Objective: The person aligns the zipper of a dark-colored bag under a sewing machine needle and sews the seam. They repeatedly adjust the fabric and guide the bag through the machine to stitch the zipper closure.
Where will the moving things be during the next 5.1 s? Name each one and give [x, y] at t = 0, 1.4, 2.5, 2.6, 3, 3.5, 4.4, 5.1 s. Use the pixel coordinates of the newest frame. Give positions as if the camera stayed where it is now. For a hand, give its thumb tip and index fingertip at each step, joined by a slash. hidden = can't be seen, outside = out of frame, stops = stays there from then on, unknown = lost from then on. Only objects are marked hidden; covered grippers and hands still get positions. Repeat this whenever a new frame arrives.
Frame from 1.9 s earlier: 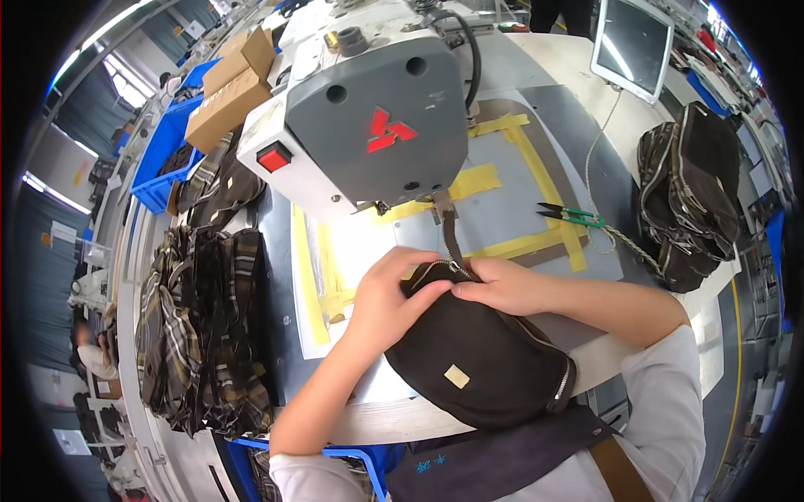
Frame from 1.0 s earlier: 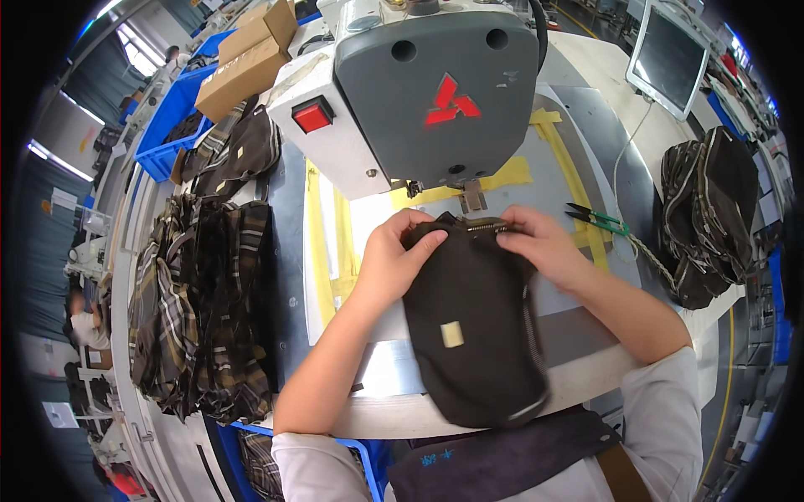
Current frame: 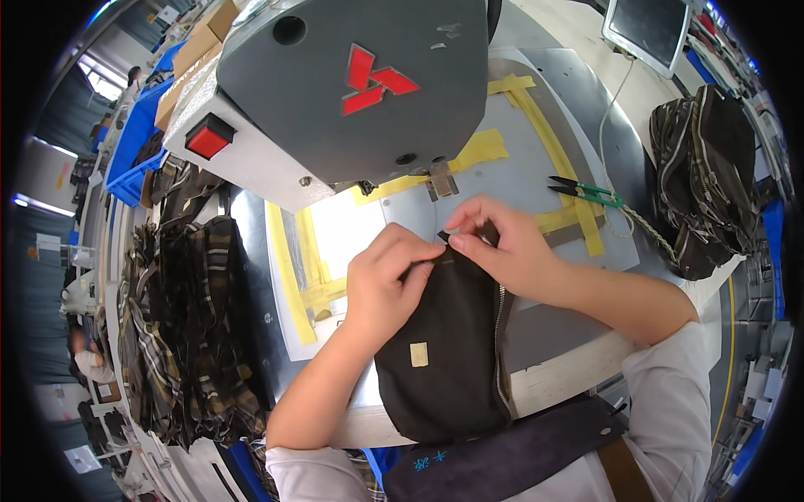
left hand: [429, 261]/[434, 250] [446, 264]/[447, 259] [442, 267]/[441, 256] [433, 271]/[436, 260] [434, 260]/[432, 248] [434, 259]/[432, 241] [441, 260]/[435, 253] [437, 256]/[430, 249]
right hand: [453, 244]/[450, 231] [462, 261]/[465, 257] [454, 245]/[457, 244] [453, 248]/[456, 244] [459, 251]/[458, 246] [468, 263]/[455, 256] [461, 250]/[466, 245] [465, 237]/[462, 234]

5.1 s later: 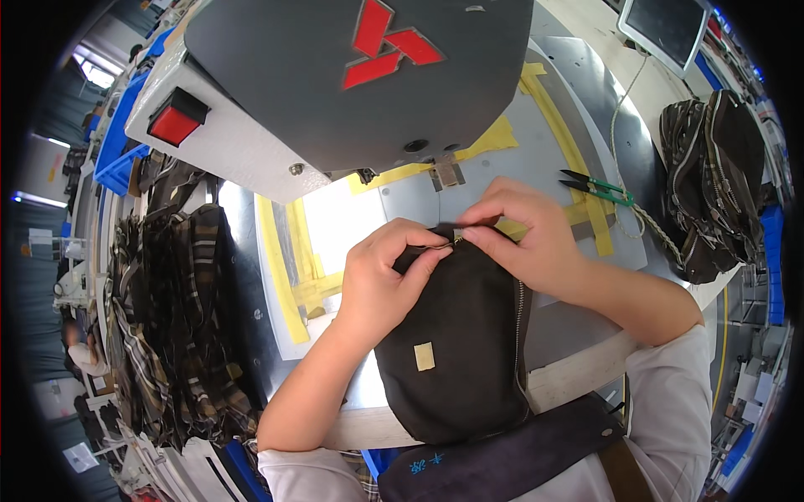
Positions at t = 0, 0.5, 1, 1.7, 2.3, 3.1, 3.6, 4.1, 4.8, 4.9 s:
left hand: [440, 251]/[433, 244] [449, 258]/[442, 236] [449, 266]/[450, 253] [451, 250]/[444, 239] [444, 245]/[434, 224] [441, 249]/[437, 240] [443, 249]/[437, 242] [432, 241]/[427, 239] [438, 246]/[430, 240] [438, 249]/[431, 240]
right hand: [472, 233]/[469, 229] [476, 247]/[471, 242] [462, 242]/[466, 244] [474, 240]/[477, 237] [465, 246]/[468, 240] [463, 242]/[469, 242] [468, 239]/[471, 237] [463, 244]/[468, 241] [463, 256]/[467, 240] [463, 255]/[465, 241]

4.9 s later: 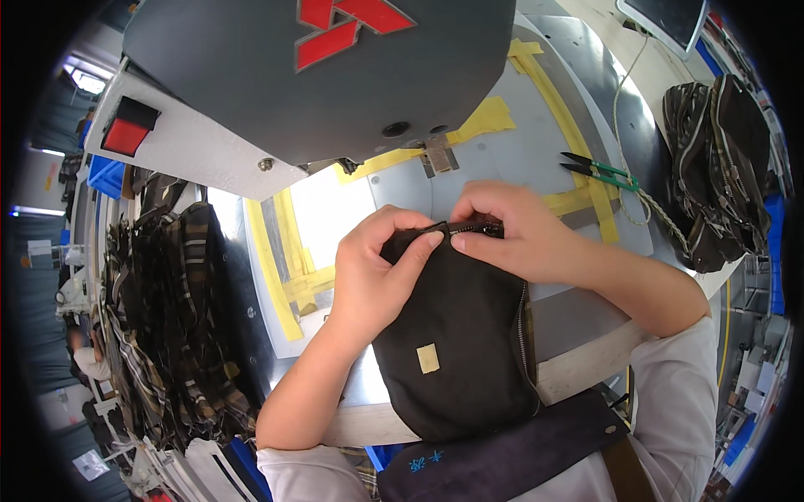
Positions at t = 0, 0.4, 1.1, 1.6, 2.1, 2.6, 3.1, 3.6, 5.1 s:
dark zippered bag: [455, 336] [452, 335] [449, 337] [461, 315] [460, 297] [466, 284] [477, 284] [468, 283] [457, 285]
left hand: [432, 238]/[424, 230] [428, 232]/[417, 225] [428, 231]/[420, 224] [422, 200]/[411, 196] [423, 179]/[408, 175] [427, 162]/[405, 158] [427, 164]/[411, 154] [422, 160]/[411, 156] [426, 209]/[427, 177]
right hand: [458, 245]/[460, 230] [462, 234]/[463, 226] [454, 232]/[459, 222] [459, 190]/[462, 184] [456, 167]/[458, 157] [462, 152]/[458, 155] [466, 143]/[461, 143] [465, 169]/[452, 168] [464, 160]/[462, 148]

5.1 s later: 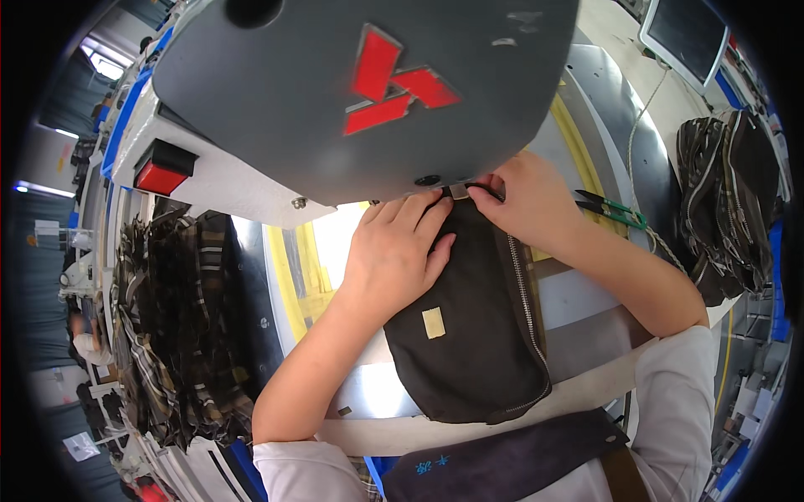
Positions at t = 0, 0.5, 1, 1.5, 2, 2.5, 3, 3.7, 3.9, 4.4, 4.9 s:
left hand: [443, 237]/[446, 206] [447, 240]/[451, 207] [446, 240]/[447, 205] [442, 246]/[444, 208] [440, 246]/[443, 203] [436, 248]/[441, 204] [435, 247]/[439, 201] [430, 229]/[434, 191] [431, 231]/[433, 193] [435, 237]/[437, 205] [433, 232]/[435, 205]
right hand: [482, 190]/[481, 178] [480, 184]/[477, 173] [486, 194]/[475, 192] [483, 201]/[467, 189] [491, 222]/[474, 198] [491, 226]/[474, 201] [491, 218]/[473, 195] [485, 207]/[471, 185] [486, 208]/[471, 186] [494, 221]/[476, 198] [492, 222]/[474, 196]

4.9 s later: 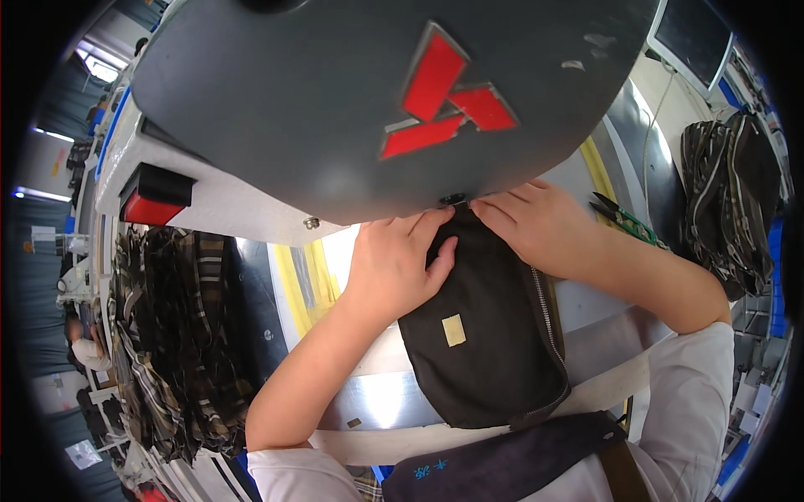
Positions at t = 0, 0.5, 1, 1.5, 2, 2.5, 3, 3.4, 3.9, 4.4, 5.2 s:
dark zippered bag: [485, 319] [484, 312] [484, 310] [470, 322] [485, 388] [484, 383] [479, 382] [479, 385] stops
green thread snips: [626, 220] [626, 220] [626, 220] [626, 220] [626, 220] [607, 205] [498, 245] [493, 229] [542, 201] stops
left hand: [442, 242]/[444, 214] [439, 230]/[442, 207] [440, 225]/[444, 203] [430, 235]/[430, 216] [469, 308]/[457, 293] [466, 308]/[461, 285] [464, 306]/[462, 292] [470, 305]/[465, 289] [472, 306]/[465, 302] [470, 308]/[467, 306] [472, 323]/[463, 307]
right hand: [502, 231]/[484, 205] [501, 220]/[483, 196] [500, 214]/[484, 196] [482, 225]/[479, 209] [511, 324]/[511, 315] [615, 216]/[615, 197] [506, 260]/[517, 238] [501, 242]/[518, 228] [487, 299]/[494, 288] stops

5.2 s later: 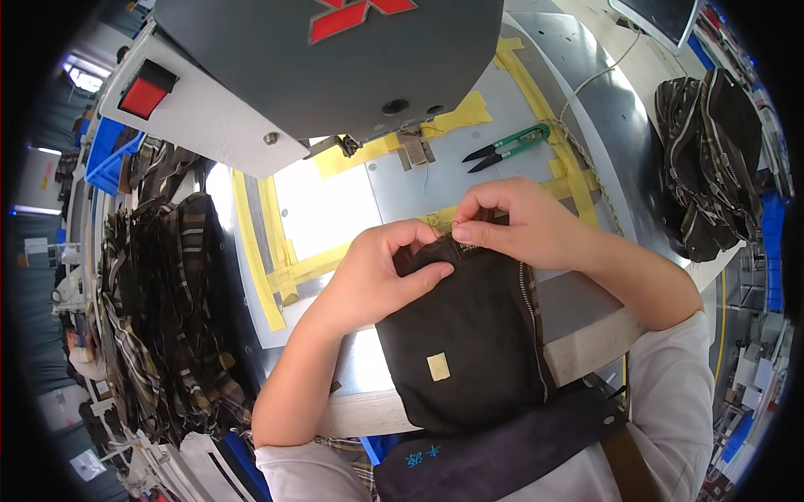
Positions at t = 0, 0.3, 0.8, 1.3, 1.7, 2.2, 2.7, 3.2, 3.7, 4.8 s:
dark zippered bag: [462, 339] [464, 337] [478, 339] [499, 345] [499, 343] [499, 342] [499, 341] [495, 345] [491, 340] [461, 333]
left hand: [446, 269]/[436, 254] [444, 265]/[429, 260] [449, 248]/[437, 250] [451, 258]/[448, 274] [448, 258]/[449, 278] [448, 264]/[449, 278] [449, 281]/[450, 273] [446, 270]/[439, 272] [448, 258]/[442, 258] [448, 254]/[443, 255]
right hand: [458, 237]/[461, 234] [465, 257]/[463, 237] [462, 275]/[472, 255] [488, 297]/[502, 277] [491, 300]/[500, 282] [492, 301]/[495, 288] [489, 300]/[500, 281] [480, 300]/[496, 283] [477, 283]/[483, 273] [461, 226]/[457, 228]

